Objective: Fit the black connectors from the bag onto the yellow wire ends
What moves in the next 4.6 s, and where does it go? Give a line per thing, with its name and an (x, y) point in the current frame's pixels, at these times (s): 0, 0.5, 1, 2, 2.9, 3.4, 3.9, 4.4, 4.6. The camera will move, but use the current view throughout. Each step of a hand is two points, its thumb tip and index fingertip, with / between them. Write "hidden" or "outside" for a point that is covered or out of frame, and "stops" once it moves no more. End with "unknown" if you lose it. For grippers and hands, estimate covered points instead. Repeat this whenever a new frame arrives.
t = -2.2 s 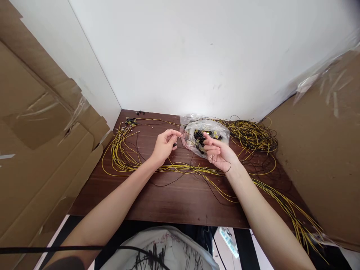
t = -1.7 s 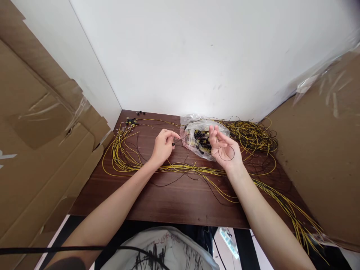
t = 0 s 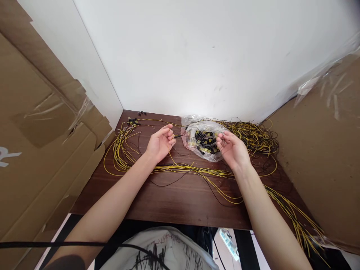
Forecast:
small black connector: (177, 136) (186, 139) (187, 142) (179, 141) (182, 138) (178, 137) (177, 138) (184, 146) (185, 145)
thin yellow wire: (179, 165) (193, 159) (201, 158) (200, 151) (204, 151) (215, 133) (216, 133) (191, 147) (191, 146)
thin black wire: (202, 136) (191, 159) (189, 161) (188, 158) (194, 157) (215, 136) (216, 135) (191, 148) (191, 148)
left hand: (171, 130)/(171, 126) (185, 141)/(186, 135) (186, 142)/(184, 140) (183, 141)/(185, 141) (184, 141)/(184, 146) (181, 139)/(179, 141) (180, 139)/(177, 140) (190, 150)/(189, 142) (189, 149)/(190, 138)
right hand: (222, 136)/(225, 133) (196, 144)/(197, 139) (192, 146)/(187, 146) (208, 138)/(210, 144) (229, 130)/(230, 137) unknown

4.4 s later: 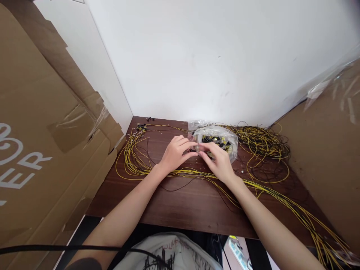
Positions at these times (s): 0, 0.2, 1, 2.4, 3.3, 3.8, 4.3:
small black connector: (193, 150) (194, 150) (200, 147) (200, 145) (201, 144) (207, 143) (203, 146)
thin yellow wire: (199, 151) (200, 151) (205, 149) (193, 144) (209, 144) (197, 144) (210, 144)
thin black wire: (199, 152) (200, 152) (193, 143) (190, 141) (191, 145) (194, 145) (196, 151)
left hand: (199, 154)/(197, 147) (198, 154)/(198, 143) (189, 141)/(188, 140) (179, 133)/(179, 133) (177, 140)/(178, 145) (181, 141)/(185, 144) (189, 149)/(191, 148)
right hand: (203, 153)/(199, 147) (204, 151)/(201, 152) (208, 148)/(206, 151) (212, 146)/(209, 147) (214, 145)/(213, 147) (217, 144)/(217, 146) (213, 145)/(212, 145)

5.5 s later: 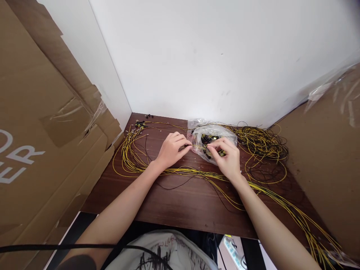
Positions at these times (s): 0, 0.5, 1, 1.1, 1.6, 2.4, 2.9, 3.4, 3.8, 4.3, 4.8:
small black connector: (190, 146) (188, 145) (187, 143) (186, 142) (185, 141) (188, 144) (191, 149) (192, 152) (197, 150) (189, 148) (192, 150)
thin yellow wire: (200, 146) (198, 146) (199, 146) (199, 146) (202, 142) (210, 141) (197, 150) (198, 152) (203, 150) (199, 151) (199, 152)
thin black wire: (200, 148) (198, 148) (199, 147) (199, 147) (202, 142) (210, 140) (197, 151) (198, 153) (203, 150) (198, 150) (199, 154)
left hand: (192, 146)/(192, 146) (191, 146)/(192, 146) (190, 143)/(190, 143) (189, 143)/(190, 142) (186, 142)/(188, 141) (188, 146)/(190, 145) (194, 150)/(194, 150) (195, 156)/(196, 152) (190, 151)/(191, 153) (185, 152)/(190, 150) (195, 152)/(197, 151)
right hand: (211, 147)/(208, 148) (207, 150)/(205, 151) (209, 148)/(209, 148) (210, 147)/(210, 149) (220, 143)/(220, 145) (231, 138)/(232, 139) (203, 152)/(199, 147) (204, 153)/(203, 153) (208, 150)/(209, 153) (209, 149)/(211, 152) (204, 152)/(204, 155)

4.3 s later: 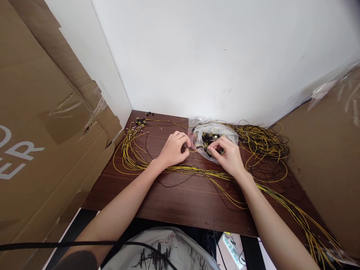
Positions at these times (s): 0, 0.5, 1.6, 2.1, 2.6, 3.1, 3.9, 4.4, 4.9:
small black connector: (190, 146) (193, 148) (185, 139) (186, 139) (196, 148) (197, 146) (194, 142) (197, 140) (197, 140)
thin yellow wire: (200, 149) (199, 151) (210, 137) (211, 138) (200, 148) (203, 147) (201, 144) (204, 143) (189, 138)
thin black wire: (199, 149) (199, 152) (220, 136) (221, 137) (200, 150) (203, 148) (201, 146) (190, 138) (190, 138)
left hand: (186, 150)/(190, 148) (196, 150)/(197, 149) (185, 140)/(188, 140) (186, 140)/(189, 139) (196, 151)/(199, 144) (194, 144)/(197, 144) (190, 141)/(192, 141) (183, 135)/(184, 135) (182, 133)/(182, 133)
right hand: (210, 147)/(211, 150) (204, 150)/(204, 153) (235, 137)/(235, 138) (237, 138)/(237, 138) (202, 152)/(198, 142) (206, 149)/(204, 149) (209, 146)/(206, 149) (211, 145)/(210, 148) (211, 146)/(210, 150)

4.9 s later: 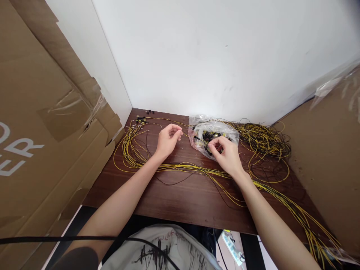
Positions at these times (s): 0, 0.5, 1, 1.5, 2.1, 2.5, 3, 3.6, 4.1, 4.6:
small black connector: (197, 138) (200, 140) (201, 140) (197, 144) (194, 140) (192, 138) (191, 140) (198, 144) (195, 143) (194, 147)
thin yellow wire: (189, 136) (193, 136) (194, 137) (202, 146) (202, 143) (204, 141) (206, 143) (203, 146) (200, 146) (200, 149)
thin black wire: (190, 137) (193, 137) (194, 138) (201, 147) (202, 145) (204, 140) (207, 140) (202, 149) (200, 151) (199, 154)
left hand: (183, 131)/(182, 131) (188, 134)/(186, 133) (183, 131)/(183, 129) (193, 145)/(196, 137) (193, 142)/(195, 141) (192, 140)/(194, 139) (192, 142)/(196, 140) (199, 149)/(199, 139) (197, 145)/(198, 144) (198, 149)/(199, 148)
right hand: (212, 145)/(210, 148) (209, 145)/(209, 145) (208, 146)/(205, 143) (207, 146)/(208, 150) (211, 145)/(211, 147) (216, 142)/(217, 146) (223, 138)/(221, 134) (204, 146)/(202, 147) (205, 147)/(203, 146) (202, 150)/(200, 149)

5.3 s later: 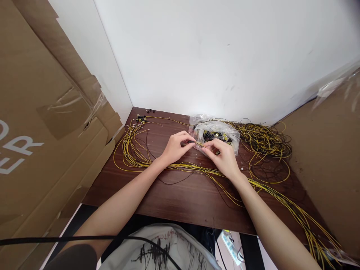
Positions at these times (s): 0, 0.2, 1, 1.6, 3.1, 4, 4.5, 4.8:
small black connector: (192, 142) (192, 143) (191, 140) (197, 147) (198, 143) (202, 146) stops
thin yellow wire: (199, 145) (199, 146) (204, 140) (201, 152) (202, 152) (202, 161) stops
thin black wire: (199, 147) (199, 147) (203, 146) (199, 158) (198, 160) (198, 163) stops
left hand: (195, 144)/(197, 143) (195, 145)/(198, 144) (193, 142)/(195, 141) (198, 149)/(203, 145) (200, 144)/(200, 141) (203, 149)/(204, 147) stops
right hand: (204, 148)/(203, 149) (205, 147)/(205, 151) (212, 145)/(211, 142) (199, 149)/(199, 148) (202, 148)/(202, 152) (206, 144)/(203, 143) (205, 146)/(203, 147) (205, 147)/(203, 147)

